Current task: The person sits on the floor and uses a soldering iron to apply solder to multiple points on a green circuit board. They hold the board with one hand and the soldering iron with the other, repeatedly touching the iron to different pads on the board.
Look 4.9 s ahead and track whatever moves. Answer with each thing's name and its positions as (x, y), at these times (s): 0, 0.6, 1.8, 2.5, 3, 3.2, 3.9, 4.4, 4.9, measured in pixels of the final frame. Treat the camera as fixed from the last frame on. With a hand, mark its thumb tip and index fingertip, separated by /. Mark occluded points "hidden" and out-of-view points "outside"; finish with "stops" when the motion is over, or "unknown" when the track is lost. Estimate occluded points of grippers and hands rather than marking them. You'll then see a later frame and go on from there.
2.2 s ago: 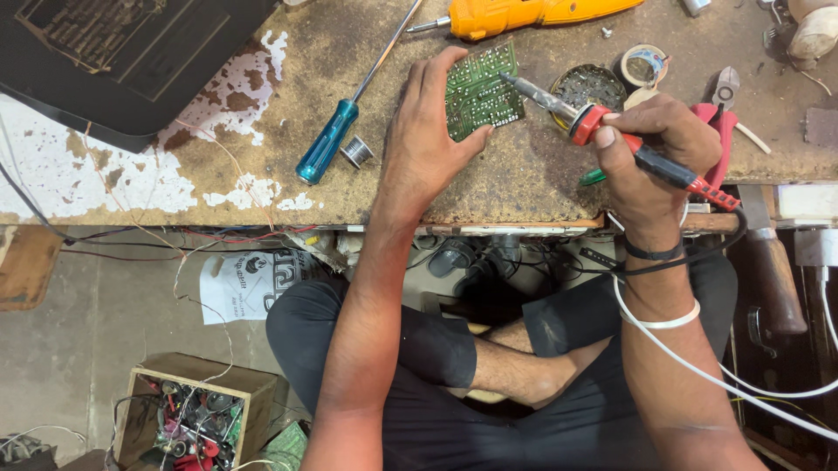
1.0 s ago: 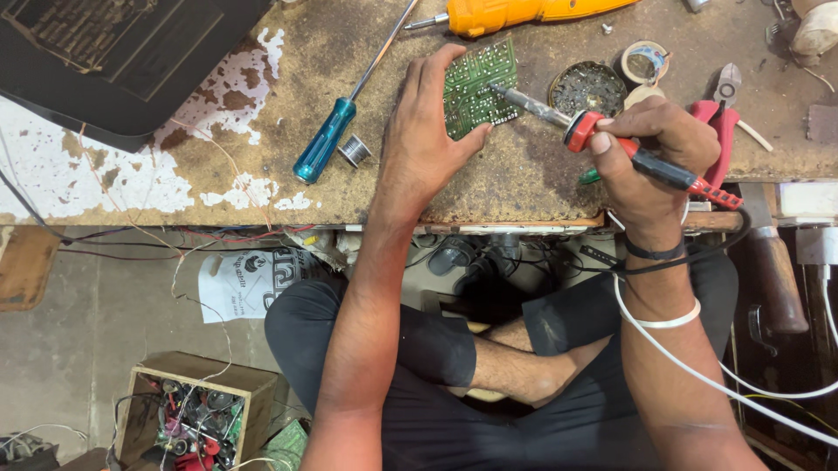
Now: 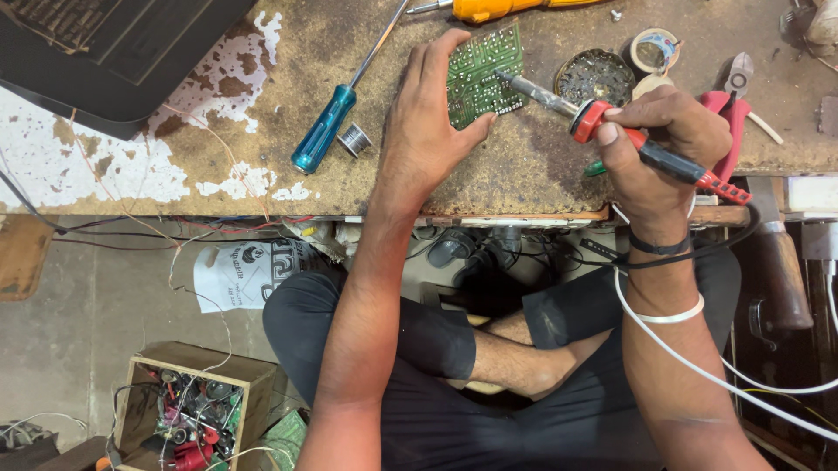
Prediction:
green circuit board: (486, 76) (485, 76) (493, 63) (494, 58) (495, 54) (496, 54) stops
red and black soldering iron: (615, 132) (604, 137) (618, 122) (617, 117) (619, 113) (619, 115) (645, 106) (638, 112) (636, 111)
left hand: (492, 119)/(464, 33) (491, 119)/(463, 34) (500, 106)/(472, 18) (499, 103)/(472, 15) (502, 103)/(474, 12) (502, 100)/(474, 11) (501, 98)/(475, 9) stops
right hand: (604, 121)/(620, 119) (592, 129)/(610, 122) (606, 112)/(622, 113) (602, 107)/(621, 105) (607, 104)/(628, 103) (607, 105)/(626, 109) (637, 90)/(654, 94) (626, 99)/(641, 101) (624, 102)/(644, 98)

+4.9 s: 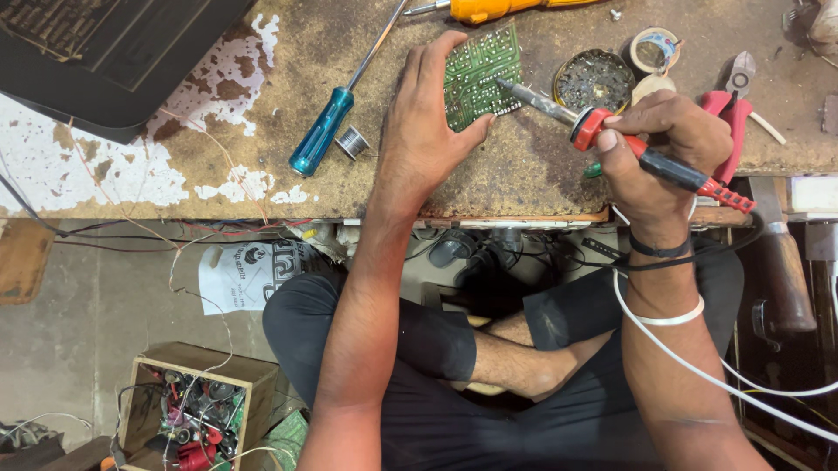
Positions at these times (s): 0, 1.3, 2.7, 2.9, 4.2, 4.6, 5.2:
green circuit board: (483, 77) (475, 75) (564, 160) (579, 168) (531, 127) (522, 120) (517, 118)
red and black soldering iron: (615, 140) (612, 134) (706, 235) (728, 247) (672, 195) (659, 187) (649, 185)
left hand: (489, 119)/(459, 34) (482, 118)/(450, 32) (567, 198)/(549, 120) (579, 207)/(565, 129) (537, 170)/(510, 92) (527, 164)/(501, 84) (525, 162)/(490, 70)
right hand: (602, 131)/(623, 126) (598, 125)/(617, 123) (697, 227)/(711, 226) (717, 240)/(727, 235) (659, 186)/(670, 185) (647, 176)/(661, 176) (637, 176)/(651, 177)

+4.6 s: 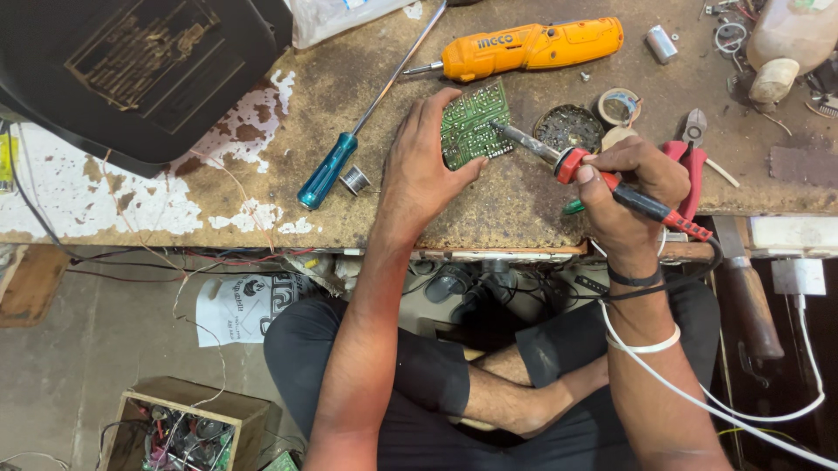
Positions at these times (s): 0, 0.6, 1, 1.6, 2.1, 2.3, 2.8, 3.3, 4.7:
right hand: (581, 167)/(597, 170) (574, 169)/(589, 172) (587, 168)/(602, 172) (578, 166)/(593, 172) (582, 167)/(597, 172) (581, 166)/(595, 172) (585, 165)/(600, 170) (585, 165)/(602, 174) (599, 155)/(607, 168)

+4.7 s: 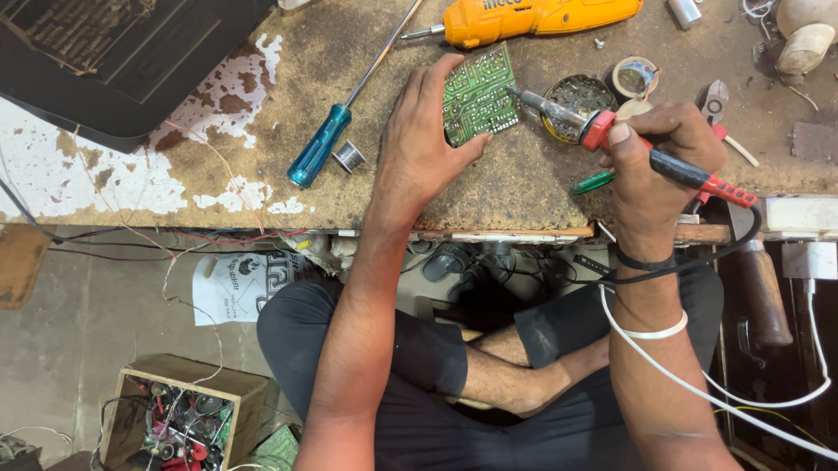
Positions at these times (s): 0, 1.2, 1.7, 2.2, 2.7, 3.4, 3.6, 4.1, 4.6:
green circuit board: (479, 94) (480, 82) (477, 77) (480, 76) (479, 74) stops
red and black soldering iron: (623, 143) (616, 134) (607, 132) (623, 128) (616, 127) (616, 130) (617, 124) (634, 110) (637, 111)
left hand: (486, 140)/(458, 57) (488, 125)/(458, 43) (485, 122)/(456, 38) (488, 122)/(461, 38) (486, 119)/(458, 35) (488, 118)/(463, 36) (489, 115)/(462, 33) (488, 111)/(461, 30) (488, 113)/(453, 35)
right hand: (621, 123)/(628, 139) (605, 122)/(627, 126) (598, 119)/(618, 125) (619, 110)/(636, 122) (608, 111)/(629, 120) (609, 115)/(630, 120) (610, 111)/(632, 117) (633, 94)/(646, 105) (633, 87)/(645, 107)

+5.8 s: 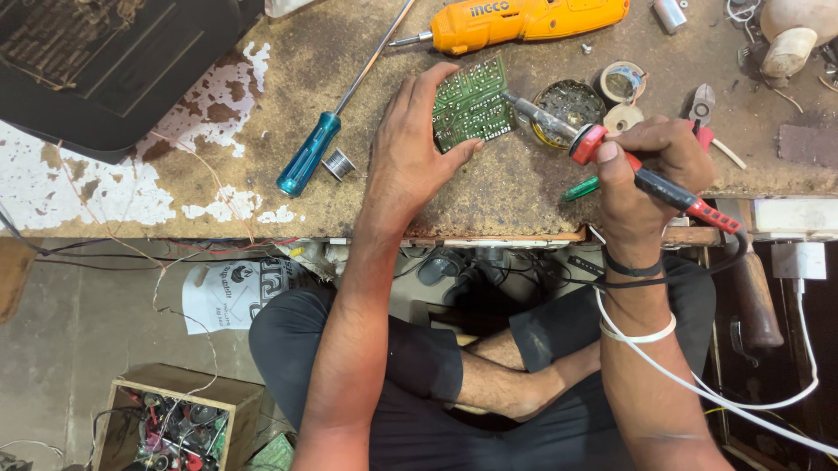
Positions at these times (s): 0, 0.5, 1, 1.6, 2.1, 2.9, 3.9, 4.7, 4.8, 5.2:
green circuit board: (473, 103) (472, 107) (474, 105) (477, 107) (480, 108) (492, 116) (459, 143) (459, 100) (476, 107) (437, 107)
red and black soldering iron: (613, 158) (618, 159) (612, 156) (610, 162) (608, 161) (618, 179) (668, 184) (679, 189) (681, 191) (718, 154)
left hand: (478, 147)/(452, 66) (480, 149)/(452, 68) (481, 149)/(453, 67) (489, 151)/(448, 74) (492, 153)/(453, 76) (500, 161)/(476, 80) (445, 122)/(417, 75) (459, 131)/(436, 85) (468, 134)/(465, 90) (428, 123)/(377, 63)
right hand: (607, 146)/(625, 153) (613, 145)/(627, 153) (602, 146)/(616, 151) (602, 148)/(618, 157) (597, 151)/(611, 157) (611, 162)/(629, 167) (671, 167)/(673, 185) (680, 173)/(685, 183) (686, 173)/(690, 183) (693, 154)/(722, 146)

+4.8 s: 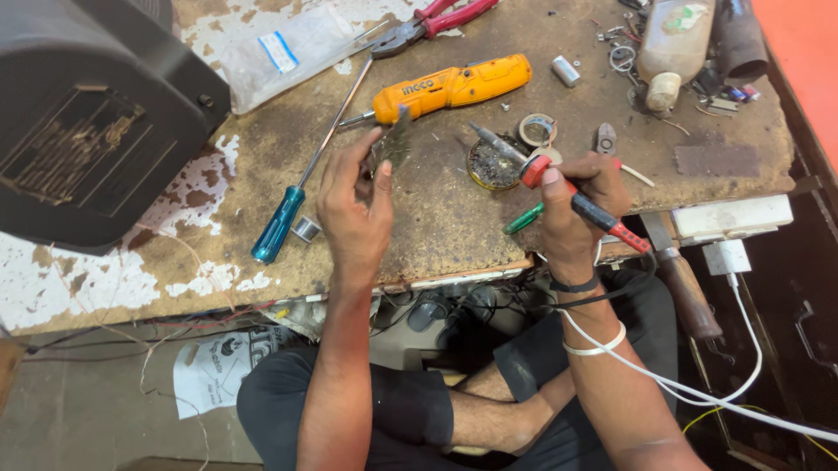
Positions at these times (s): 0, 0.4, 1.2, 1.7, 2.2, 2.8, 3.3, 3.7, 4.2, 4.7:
green circuit board: (390, 144) (359, 148) (390, 154) (377, 146) (378, 147) (375, 147) (370, 147) (368, 147) (360, 152) (360, 153)
red and black soldering iron: (555, 184) (570, 152) (557, 179) (538, 170) (480, 183) (469, 179) (462, 178) (461, 174) (457, 178) (455, 181)
left hand: (390, 166)/(378, 132) (354, 160)/(306, 121) (366, 164)/(366, 145) (358, 160)/(350, 143) (362, 155)/(354, 138) (356, 156)/(350, 140) (353, 156)/(347, 139) (350, 155)/(343, 137) stops
right hand: (552, 170)/(562, 178) (552, 155)/(573, 146) (555, 156)/(560, 176) (541, 168)/(545, 156) (463, 183)/(478, 170) (455, 181)/(470, 165) (450, 178)/(464, 165) (452, 170)/(462, 162) (443, 176)/(458, 166) (440, 179)/(456, 171)

